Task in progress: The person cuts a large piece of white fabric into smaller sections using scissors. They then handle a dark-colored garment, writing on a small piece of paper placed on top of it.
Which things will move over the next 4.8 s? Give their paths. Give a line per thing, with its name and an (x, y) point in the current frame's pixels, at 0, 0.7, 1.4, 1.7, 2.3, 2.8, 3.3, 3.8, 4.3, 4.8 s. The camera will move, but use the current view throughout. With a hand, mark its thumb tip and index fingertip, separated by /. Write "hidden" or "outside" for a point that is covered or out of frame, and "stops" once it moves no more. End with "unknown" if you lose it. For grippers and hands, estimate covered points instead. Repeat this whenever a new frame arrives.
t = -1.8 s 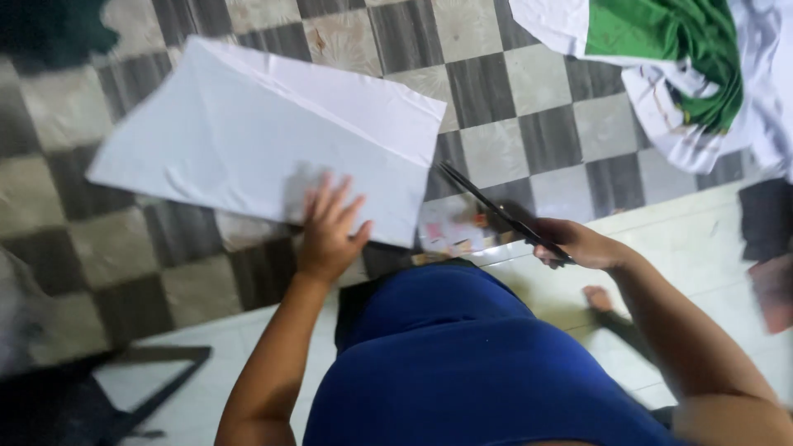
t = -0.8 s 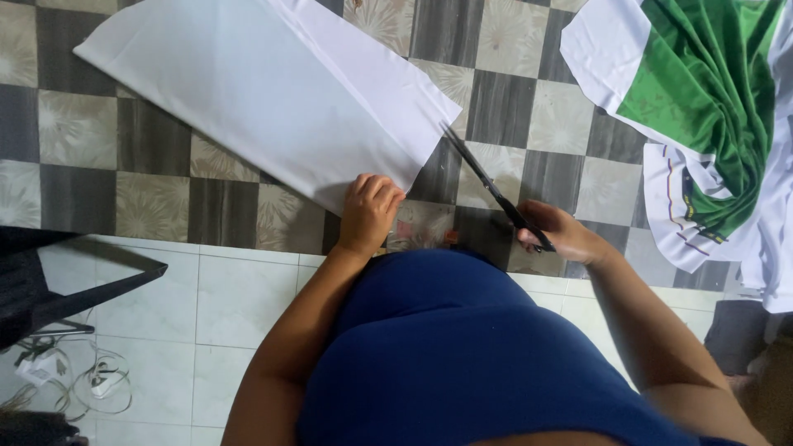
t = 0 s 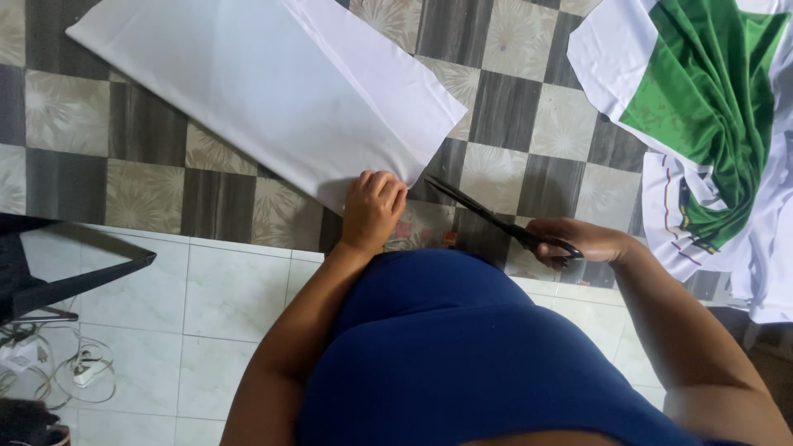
black scissors: (506, 227) (483, 200) (485, 200) (481, 202) (469, 216) (468, 215) (457, 202) (449, 200) (444, 194) (435, 183)
right hand: (530, 249)/(538, 255) (504, 225)/(512, 229) (506, 227)/(513, 230) (504, 232)/(510, 235) (487, 252)/(488, 247) (486, 251)/(485, 247) (470, 234)/(475, 232) (466, 237)/(469, 229) (455, 228)/(460, 226) (449, 220)/(453, 214)

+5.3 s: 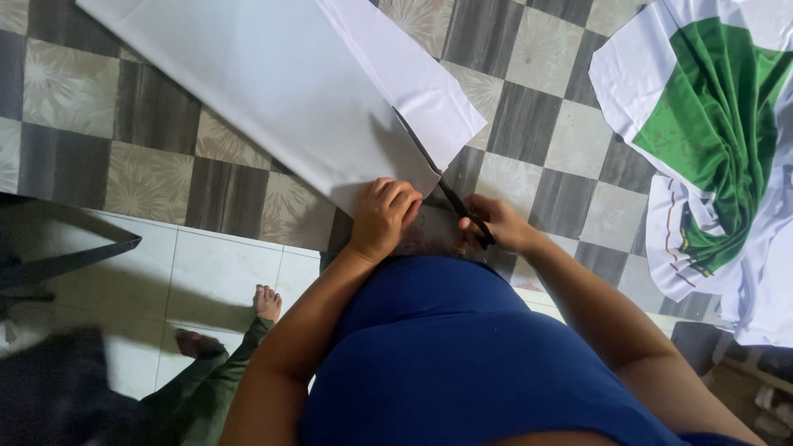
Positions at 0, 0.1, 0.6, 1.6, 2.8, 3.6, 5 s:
black scissors: (446, 188) (442, 184) (433, 175) (419, 153) (399, 122) (380, 95) (353, 57)
large folded white fabric: (280, 81) (280, 81) (279, 84) (279, 83) (283, 82) (280, 73) (268, 68)
right hand: (456, 223)/(460, 220) (453, 218)/(458, 216) (442, 211)/(446, 206) (427, 191)/(435, 188) (406, 152)/(414, 156) (388, 128)/(400, 134) (357, 92)/(374, 103)

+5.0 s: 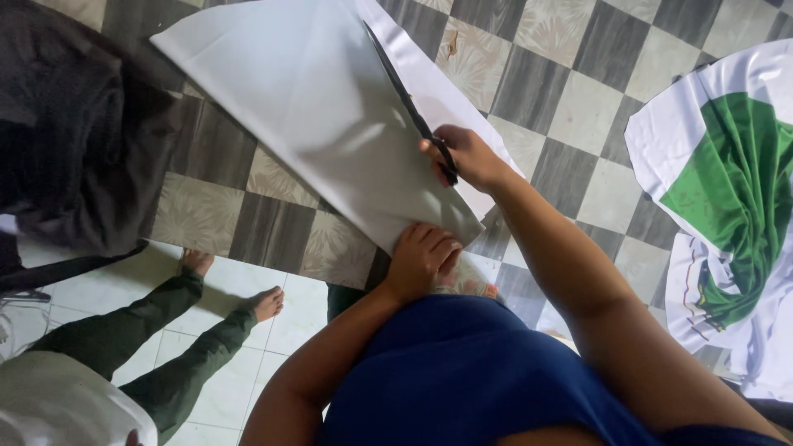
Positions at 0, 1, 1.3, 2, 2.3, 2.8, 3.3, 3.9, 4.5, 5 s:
black scissors: (414, 114) (392, 87) (387, 80) (383, 65) (437, 57) (584, 157) (642, 248) (569, 267) (572, 229) (592, 179)
white fabric scraps: hidden hidden hidden hidden (439, 126) (452, 121) (492, 122) (539, 127) (547, 126) (550, 119)
left hand: (460, 252)/(457, 247) (459, 252)/(457, 245) (458, 252)/(456, 246) (453, 249)/(453, 247) (454, 250)/(454, 247) (473, 224)/(477, 221) (554, 166)/(564, 155) (477, 120)/(485, 111) (492, 113)/(491, 112) (488, 114)/(490, 111)
right hand: (416, 147)/(428, 156) (384, 107)/(400, 122) (381, 97)/(395, 115) (372, 77)/(396, 97) (427, 82)/(448, 76) (557, 202)/(579, 195) (604, 283)/(621, 284) (570, 289)/(552, 296) (565, 245)/(556, 254) (577, 201)/(574, 217)

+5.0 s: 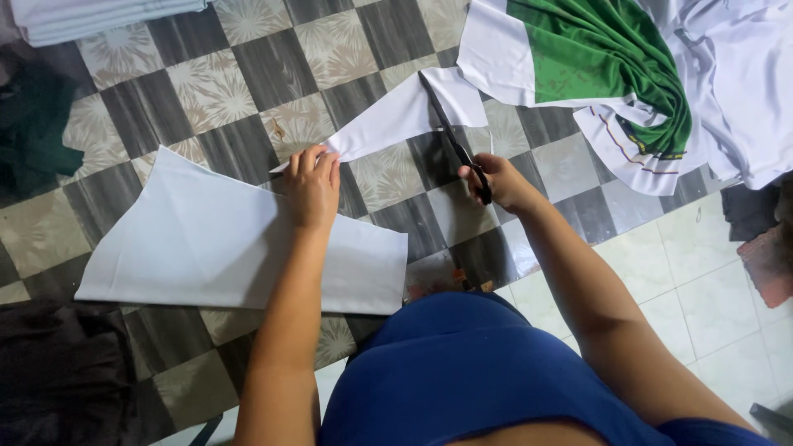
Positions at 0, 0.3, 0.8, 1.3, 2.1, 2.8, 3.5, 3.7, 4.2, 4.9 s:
black scissors: (455, 142) (451, 131) (424, 226) (397, 192) (545, 182) (761, 154) (664, 154) (602, 155) (552, 159) (560, 157)
large folded white fabric: (223, 242) (223, 242) (223, 242) (223, 242) (223, 242) (223, 242) (223, 242) (212, 253) (226, 251) (211, 221)
white fabric scraps: (396, 118) (398, 116) (396, 115) (395, 111) (447, 97) outside hidden hidden hidden hidden
left hand: (336, 162)/(335, 159) (336, 161)/(335, 160) (336, 156)/(334, 157) (336, 159)/(333, 160) (517, 134)/(481, 84) outside (486, 143)/(480, 113) (413, 236)/(401, 226) (399, 303)/(392, 295) (260, 278)/(260, 274)
right hand: (456, 168)/(468, 178) (448, 155)/(459, 163) (431, 244)/(436, 256) (397, 212)/(407, 216) (547, 221)/(547, 214) (756, 198)/(730, 194) (675, 204)/(678, 186) (634, 193)/(633, 168) (581, 195)/(583, 169) (584, 196)/(585, 171)

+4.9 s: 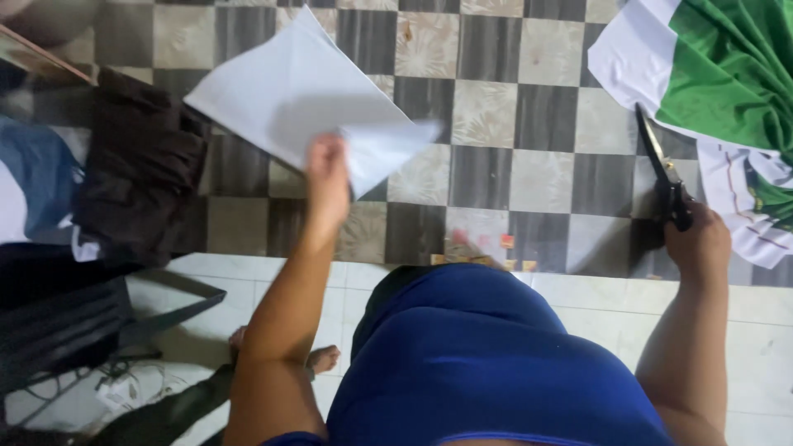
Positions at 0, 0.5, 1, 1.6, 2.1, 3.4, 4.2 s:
large folded white fabric: (304, 105) (302, 100) (294, 95) (324, 122) (299, 115) outside outside
left hand: (336, 144)/(336, 143) (256, 120)/(222, 102) (342, 154)/(336, 146) (302, 123)/(306, 119) (233, 103)/(221, 85) (428, 160)/(436, 131) (433, 165)/(443, 133)
right hand: (672, 224)/(685, 202) (673, 229)/(682, 212) (671, 225)/(685, 210) (671, 224)/(686, 204) (677, 224)/(687, 205) outside outside

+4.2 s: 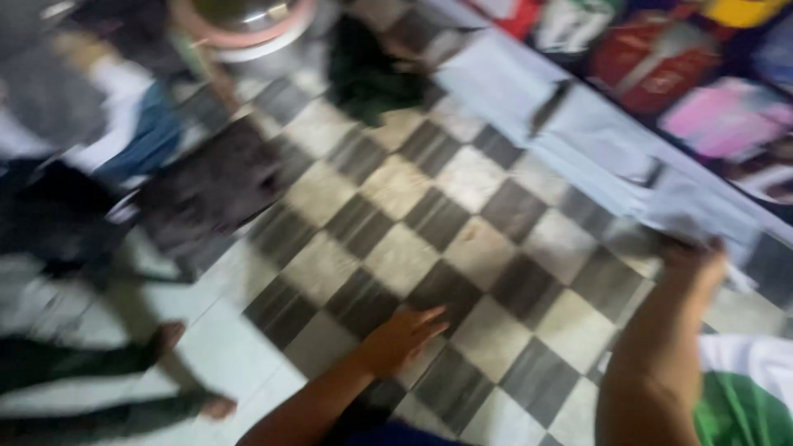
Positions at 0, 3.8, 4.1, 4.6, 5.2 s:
left hand: (422, 341)/(446, 325) outside outside outside outside
right hand: (712, 232)/(702, 220) (534, 410)/(541, 403) (533, 411)/(535, 407) (535, 415)/(541, 408) (535, 418)/(539, 408)

